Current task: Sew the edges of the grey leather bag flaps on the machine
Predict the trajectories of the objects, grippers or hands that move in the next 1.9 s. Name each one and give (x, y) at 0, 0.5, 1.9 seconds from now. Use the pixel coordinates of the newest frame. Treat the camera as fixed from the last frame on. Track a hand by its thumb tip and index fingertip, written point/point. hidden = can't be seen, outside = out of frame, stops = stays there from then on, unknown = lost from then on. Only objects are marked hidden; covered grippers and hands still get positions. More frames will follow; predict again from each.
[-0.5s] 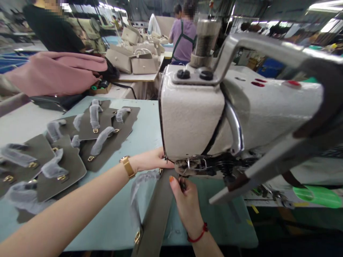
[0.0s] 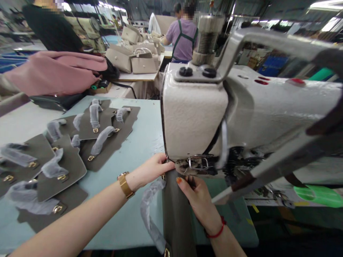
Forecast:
grey leather flap with wrapped handle: (174, 214) (175, 210) (172, 203)
left hand: (180, 165)/(186, 163) (163, 163)/(167, 158) (172, 161)/(182, 164)
right hand: (179, 179)/(180, 187) (179, 184)/(187, 197) unknown

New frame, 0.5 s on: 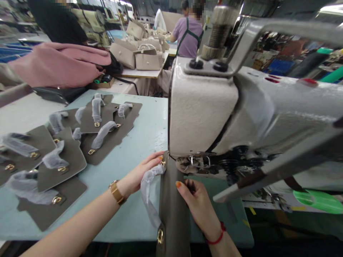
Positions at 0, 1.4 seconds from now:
grey leather flap with wrapped handle: (173, 207) (170, 200)
left hand: (163, 160)/(167, 156) (172, 159)/(182, 162)

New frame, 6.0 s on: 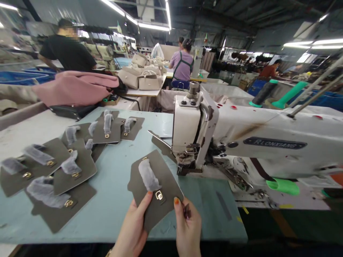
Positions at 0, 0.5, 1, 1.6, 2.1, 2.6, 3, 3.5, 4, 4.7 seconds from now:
grey leather flap with wrapped handle: (154, 186) (158, 153) (160, 151) (160, 151) (160, 149) (158, 149) (150, 164) (155, 186) (159, 182) (141, 180)
small dark thread snips: (186, 211) (179, 182) (181, 180) (178, 180) (178, 177) (177, 174) (183, 177) (191, 176) (189, 176) (187, 178)
left hand: (153, 193)/(150, 185) (160, 158)/(160, 158) (164, 153)/(164, 153) (164, 162)/(164, 168) (165, 159)/(163, 165) unknown
right hand: (178, 200)/(177, 217) (173, 173)/(164, 185) (174, 171)/(164, 183) (172, 170)/(164, 185) (171, 168)/(164, 183) (171, 167)/(166, 182) (174, 169)/(175, 185) (181, 170)/(185, 185) (182, 170)/(185, 184) (179, 171)/(175, 174)

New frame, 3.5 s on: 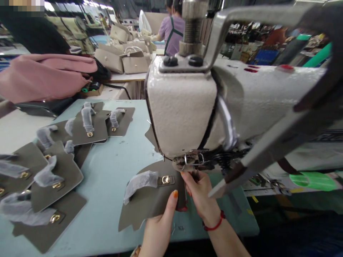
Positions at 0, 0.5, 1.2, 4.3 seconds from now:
grey leather flap with wrapped handle: (152, 193) (156, 188) (134, 189) (156, 186)
left hand: (175, 193)/(179, 195) (146, 214)/(149, 190) (168, 183)/(170, 163) (161, 188)/(165, 164)
right hand: (183, 170)/(188, 187) (183, 171)/(189, 188) (180, 171)/(176, 173) (185, 178)/(177, 182)

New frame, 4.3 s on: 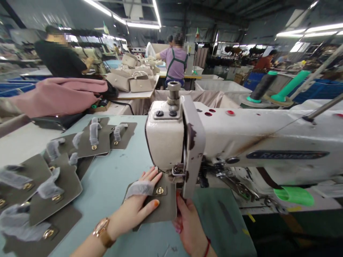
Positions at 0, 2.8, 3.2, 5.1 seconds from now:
grey leather flap with wrapped handle: (150, 198) (131, 190) (129, 192) (138, 177)
small dark thread snips: hidden (184, 206) (185, 199) (182, 189)
left hand: (155, 201)/(160, 177) (160, 187)/(163, 174) (160, 184)/(162, 172) unknown
right hand: (178, 191)/(171, 195) (173, 197)/(170, 211) (174, 195)/(167, 208) (173, 180)/(170, 196)

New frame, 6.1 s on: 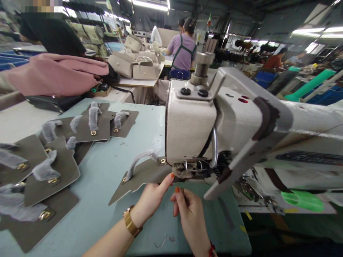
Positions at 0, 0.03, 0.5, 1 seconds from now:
left hand: (172, 179)/(170, 190) (172, 179)/(170, 190) (172, 176)/(164, 192) (172, 169)/(164, 185)
right hand: (177, 188)/(172, 204) (176, 192)/(171, 208) (170, 206)/(166, 223) (170, 208)/(166, 224)

